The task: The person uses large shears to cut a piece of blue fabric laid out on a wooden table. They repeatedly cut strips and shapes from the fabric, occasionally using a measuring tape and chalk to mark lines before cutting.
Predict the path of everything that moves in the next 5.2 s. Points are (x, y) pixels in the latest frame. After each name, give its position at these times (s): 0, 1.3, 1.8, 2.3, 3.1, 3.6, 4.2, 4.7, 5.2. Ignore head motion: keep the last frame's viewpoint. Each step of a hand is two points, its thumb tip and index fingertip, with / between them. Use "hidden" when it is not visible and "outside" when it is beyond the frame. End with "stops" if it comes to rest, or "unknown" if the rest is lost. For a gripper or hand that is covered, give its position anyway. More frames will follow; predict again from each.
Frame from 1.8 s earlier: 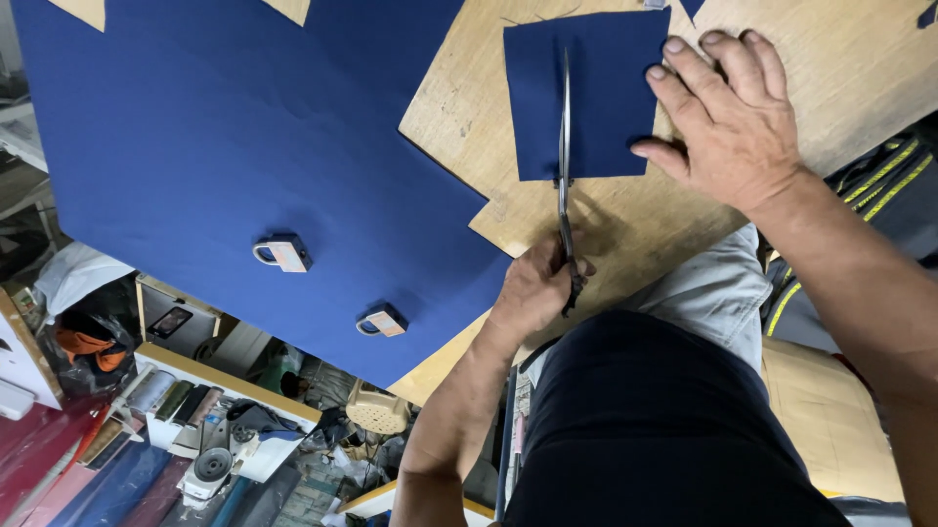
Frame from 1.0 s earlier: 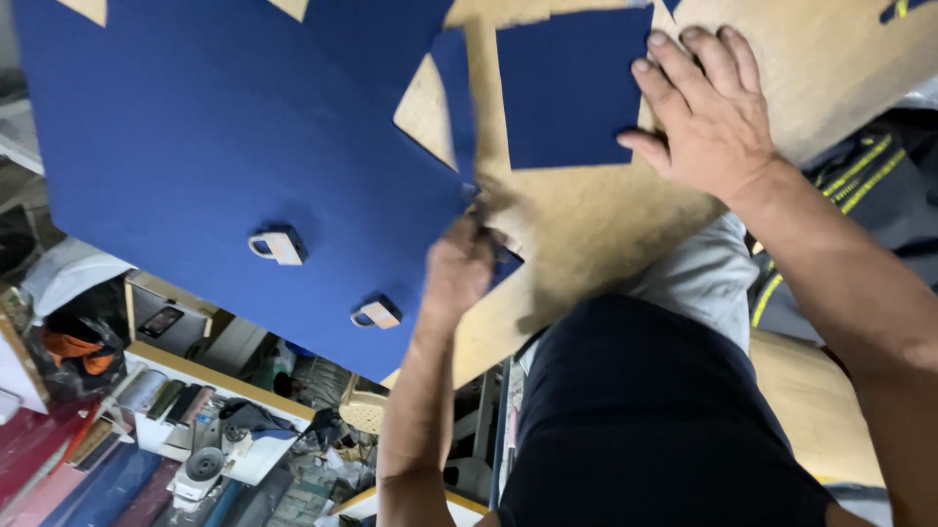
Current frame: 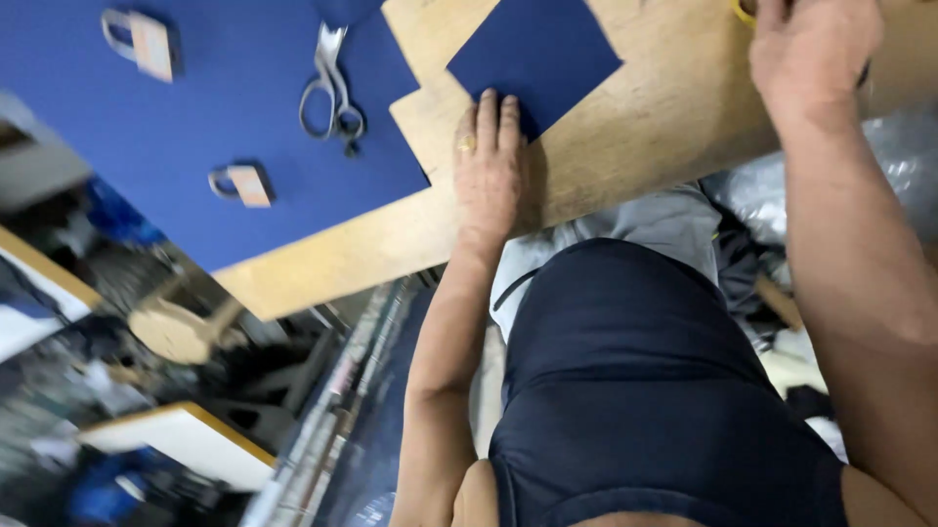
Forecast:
large metal shears: (330, 66) (330, 66) (330, 66) (330, 66) (330, 66) (330, 66) (330, 66) (314, 47) (394, 136)
square blue fabric piece: (536, 59) (550, 71) (526, 68) (526, 68) (505, 73) outside hidden hidden hidden
white tailor's chalk: hidden (568, 71) (686, 71) (566, 83) (670, 61) stops
narrow blue fabric strip: hidden hidden hidden hidden hidden hidden hidden (417, 24) (549, 184)
left hand: (518, 137)/(508, 100) (525, 111)/(530, 71) (489, 154)/(489, 116) (539, 137)/(540, 100) (494, 187)/(473, 155) (504, 150)/(473, 118) (407, 167)/(384, 142) (333, 126)/(315, 127) (409, 213)/(401, 205)
right hand: outside/(796, 7) (550, 72)/(555, 70) (672, 76)/(679, 77) (551, 89)/(553, 84) (552, 60)/(567, 35) outside outside (461, 41)/(436, 4) (589, 191)/(585, 180)

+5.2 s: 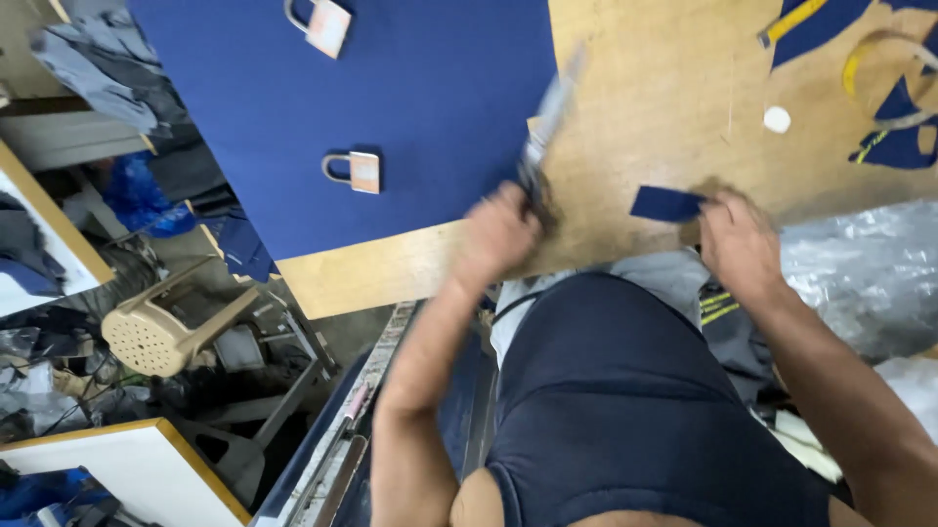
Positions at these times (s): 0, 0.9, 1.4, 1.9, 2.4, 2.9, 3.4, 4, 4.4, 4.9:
large metal shears: (539, 139) (396, 167) (412, 182) (410, 203) (470, 187) (573, 176) (584, 158) (593, 131) (595, 109) (595, 112)
left hand: (528, 214)/(517, 208) (431, 223)/(400, 204) (429, 240)/(412, 230) (423, 261)/(413, 258) (485, 253)/(477, 250) (588, 243)/(582, 251) (606, 217)/(614, 208) (617, 186)/(619, 163) (614, 167)/(622, 142) (608, 171)/(621, 154)
right hand: (706, 215)/(703, 205) (542, 148)/(526, 98) (544, 175)/(534, 120) (543, 206)/(534, 153) (600, 85)/(611, 27) outside (663, 1)/(675, 16) (664, 10)/(668, 22) stops

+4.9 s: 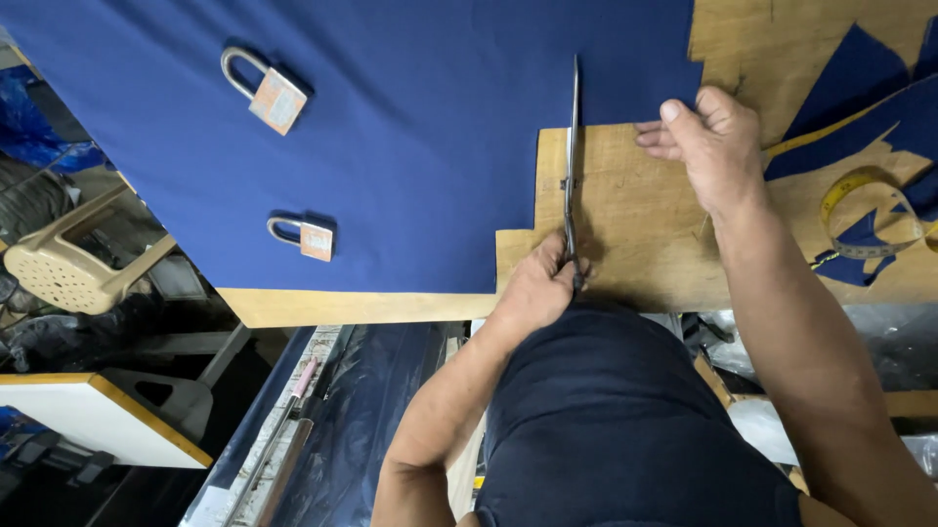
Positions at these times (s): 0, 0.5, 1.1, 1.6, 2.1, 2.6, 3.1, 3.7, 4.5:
large metal shears: (570, 181) (571, 141) (565, 196) (511, 269) (446, 279) (237, 271) (216, 263) (215, 280) (264, 245)
notched rectangular blue fabric piece: hidden (637, 53) (696, 100) (710, 122) stops
larger metal padlock: (267, 92) (267, 92) (267, 92) (267, 92) (267, 92) (267, 92) (276, 166) (286, 240) (660, 180)
smaller metal padlock: (305, 237) (305, 237) (305, 237) (305, 237) (305, 237) (305, 237) (305, 237) (285, 240) (657, 173)
left hand: (571, 267)/(588, 251) (580, 225)/(591, 223) (563, 278)/(565, 262) (521, 343)/(520, 326) (468, 327)/(476, 323) (312, 302)/(314, 297) (296, 286)/(292, 263) (281, 286)/(278, 272) (308, 274)/(302, 271)
right hand: (663, 105)/(666, 124) (668, 107)/(668, 120) (716, 154)/(717, 164) (603, 153)/(595, 139) (504, 241)/(502, 201) (316, 159)/(287, 95) unknown

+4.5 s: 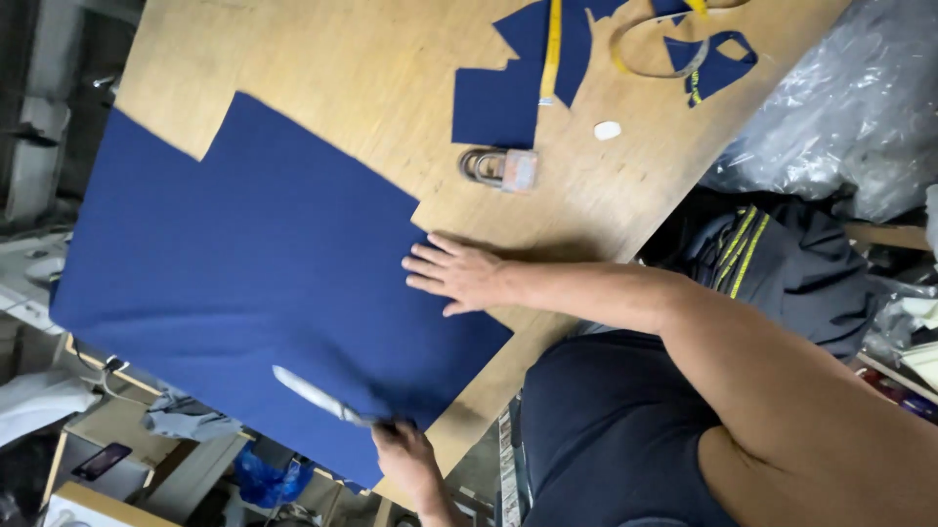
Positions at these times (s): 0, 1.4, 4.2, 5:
large metal shears: (344, 411) (409, 116) hidden hidden
long curved blue fabric piece: hidden hidden (502, 216) (500, 294)
left hand: (394, 418)/(394, 421) (449, 315)/(399, 315) (461, 304)/(405, 322) (455, 314)/(402, 325)
right hand: (441, 315)/(403, 277) (492, 243)/(480, 219) (560, 193)/(532, 202) (542, 302)/(544, 276)

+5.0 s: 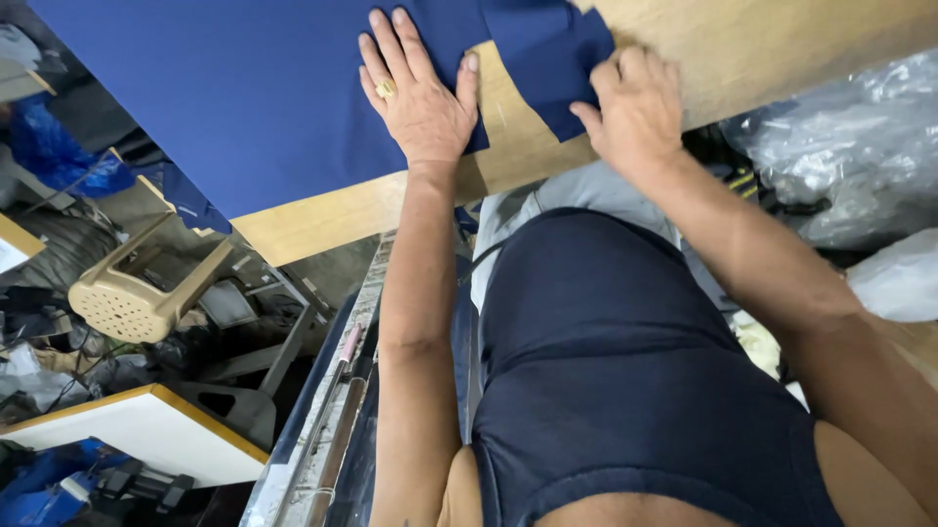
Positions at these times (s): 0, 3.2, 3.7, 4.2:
long curved blue fabric piece: (550, 59) outside stops
left hand: (472, 51)/(394, 13) outside (486, 35)/outside (464, 62)/(396, 27)

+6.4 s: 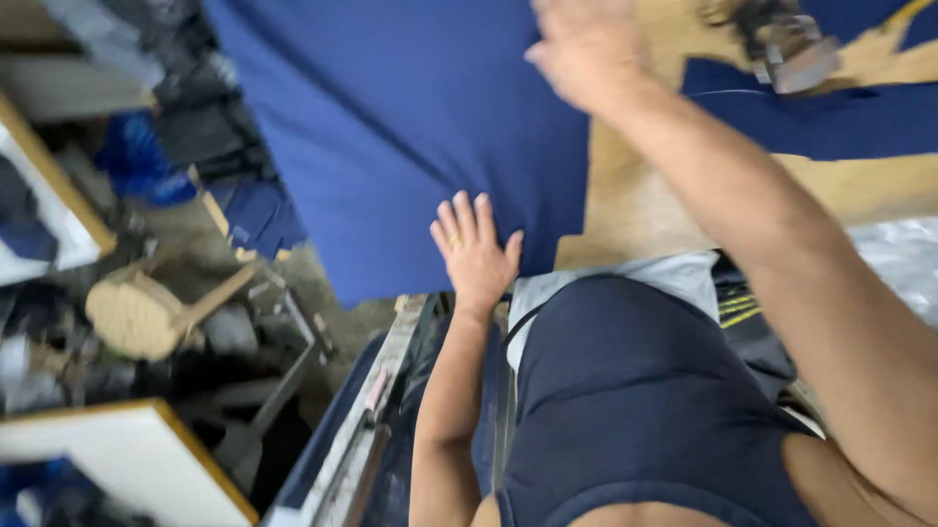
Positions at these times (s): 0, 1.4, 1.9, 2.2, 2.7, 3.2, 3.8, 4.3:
large metal shears: hidden (474, 149) (480, 149) (481, 152) (519, 152) (496, 155) (476, 152) (485, 153)
large blue fabric sheet: (418, 132) (454, 208) stops
larger metal padlock: (788, 47) (788, 47) (788, 47) (788, 47) (788, 47) (788, 47) (802, 34) (826, 15)
smaller metal padlock: (786, 44) (786, 44) (786, 44) (786, 44) (786, 44) (786, 44) (802, 34) (826, 15)
left hand: (519, 231)/(479, 196) (529, 188)/(514, 193) (530, 189)/(519, 196) (530, 189)/(521, 198) (561, 178)/(549, 185) (552, 191)/(539, 199) (533, 185)/(522, 188) (532, 181)/(522, 188)

